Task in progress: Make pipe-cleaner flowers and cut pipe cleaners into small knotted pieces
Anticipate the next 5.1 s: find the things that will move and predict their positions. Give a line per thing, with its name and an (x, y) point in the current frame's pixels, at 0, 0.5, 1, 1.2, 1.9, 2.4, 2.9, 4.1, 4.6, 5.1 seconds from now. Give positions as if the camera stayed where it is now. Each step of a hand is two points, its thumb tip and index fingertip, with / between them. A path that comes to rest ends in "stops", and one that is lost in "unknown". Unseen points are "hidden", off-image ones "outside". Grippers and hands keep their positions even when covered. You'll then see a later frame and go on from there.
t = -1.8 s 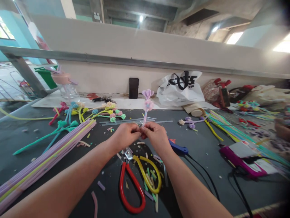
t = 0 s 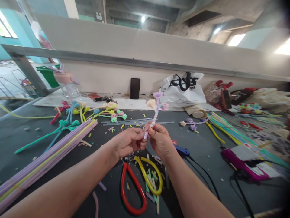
three-bloom pipe-cleaner flower with lilac stem: (155, 115) (157, 114) (164, 119) (165, 113) (170, 122) (171, 121) (162, 121) (164, 118) (154, 118) (150, 115)
left hand: (148, 135)/(146, 139) (147, 128)/(144, 134) (145, 129)/(144, 134) (147, 131)/(144, 135) (142, 129)/(143, 131) (140, 131)/(143, 133) (139, 137)/(138, 134) (145, 134)/(143, 135) (147, 132)/(143, 137) (144, 136)/(144, 139)
right hand: (148, 129)/(148, 131) (149, 127)/(148, 124) (147, 127)/(148, 129) (146, 129)/(147, 129) (145, 127)/(147, 130) (144, 127)/(144, 132) (142, 133)/(142, 135) (145, 131)/(145, 131) (144, 128)/(144, 127) (143, 130)/(143, 131)

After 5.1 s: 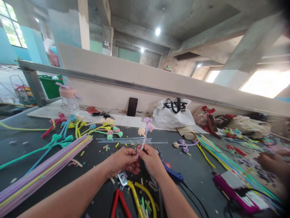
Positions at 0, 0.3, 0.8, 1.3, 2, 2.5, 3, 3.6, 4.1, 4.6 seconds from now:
three-bloom pipe-cleaner flower with lilac stem: (145, 136) (144, 137) (141, 138) (140, 140) (137, 143) (139, 146) (135, 141) (111, 121) (104, 132) (104, 132)
left hand: (139, 157)/(138, 161) (138, 158)/(138, 163) (140, 159)/(137, 164) (134, 144)/(134, 143) (136, 146)/(137, 146) (140, 154)/(139, 154) (135, 146)/(134, 149) (112, 123)/(110, 127) (89, 115)/(89, 108) (96, 137)/(97, 138)
right hand: (138, 150)/(137, 151) (138, 150)/(138, 154) (138, 151)/(138, 156) (135, 152)/(135, 156) (139, 148)/(138, 151) (144, 147)/(145, 144) (144, 144)/(143, 140) (139, 147)/(140, 140) (137, 149)/(139, 142) (133, 153)/(134, 144)

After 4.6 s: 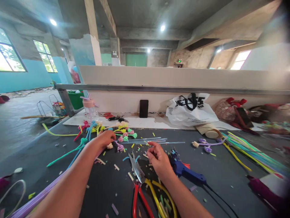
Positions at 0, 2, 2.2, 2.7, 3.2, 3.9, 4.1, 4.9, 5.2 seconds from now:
bundle of lilac and yellow pipe cleaners: (65, 174) hidden (68, 176) (70, 179) (68, 180) (70, 174) (79, 176) (80, 180) (80, 180)
right hand: (147, 153)/(148, 144) (142, 162)/(138, 160) (144, 159)/(139, 156) (137, 159)/(132, 153) (123, 151)/(122, 152) (132, 148)/(129, 150) (129, 148)/(126, 147) (131, 147)/(128, 142) (124, 154)/(125, 156)

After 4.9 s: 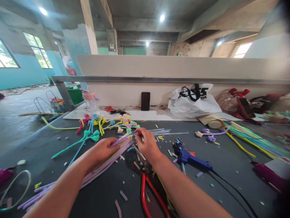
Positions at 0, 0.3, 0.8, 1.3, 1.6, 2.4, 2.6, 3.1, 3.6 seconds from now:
bundle of lilac and yellow pipe cleaners: (88, 169) (88, 169) (88, 171) (89, 172) (87, 173) (79, 167) (80, 171) (77, 174) (85, 154)
left hand: (122, 146)/(122, 148) (124, 147)/(123, 150) (124, 151)/(125, 147) (121, 147)/(123, 146) (121, 162)/(124, 143) (114, 144)/(115, 140) (111, 143)/(112, 143) (111, 143)/(111, 144) (105, 137)/(107, 138)
right hand: (137, 137)/(134, 133) (131, 145)/(131, 147) (131, 145)/(131, 148) (139, 138)/(137, 140) (136, 140)/(134, 141) (126, 152)/(122, 149) (128, 149)/(123, 146) (125, 151)/(118, 146) (122, 155)/(119, 147)

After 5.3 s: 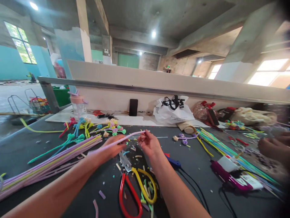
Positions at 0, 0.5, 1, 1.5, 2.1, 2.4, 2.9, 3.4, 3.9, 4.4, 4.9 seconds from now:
single lilac pipe cleaner: (120, 140) (109, 126) (119, 126) (126, 128) (141, 128) (144, 132) (145, 132) (146, 134) (148, 119) (166, 126) (152, 121)
left hand: (129, 146)/(129, 144) (127, 129)/(130, 134) (128, 131)/(129, 135) (132, 135)/(133, 138) (137, 143)/(138, 150) (137, 145)/(137, 152) (139, 147)/(137, 149) (140, 147)/(139, 151) (133, 135)/(133, 136) (136, 140)/(135, 147) (140, 149)/(137, 151)
right hand: (145, 130)/(146, 132) (143, 133)/(144, 134) (131, 140)/(131, 144) (131, 139)/(131, 145) (137, 137)/(135, 138) (143, 133)/(143, 136) (144, 132)/(144, 133) (147, 131)/(146, 131) (136, 137)/(132, 143) (138, 136)/(135, 139) (140, 134)/(137, 139)

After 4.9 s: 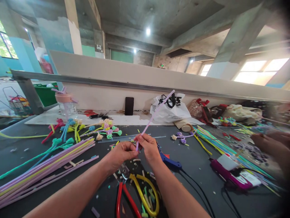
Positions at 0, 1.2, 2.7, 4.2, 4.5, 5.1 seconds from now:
single lilac pipe cleaner: (151, 120) (131, 141) (135, 137) (131, 139) (134, 139) (131, 137)
left hand: (139, 153)/(135, 155) (131, 143)/(131, 146) (134, 138)/(137, 140) (131, 140)/(131, 142) (133, 142)/(136, 144) (127, 140)/(132, 142)
right hand: (138, 136)/(135, 141) (135, 142)/(130, 142) (137, 140)/(135, 139) (133, 143)/(132, 149) (135, 142)/(137, 151) (135, 142)/(130, 144)

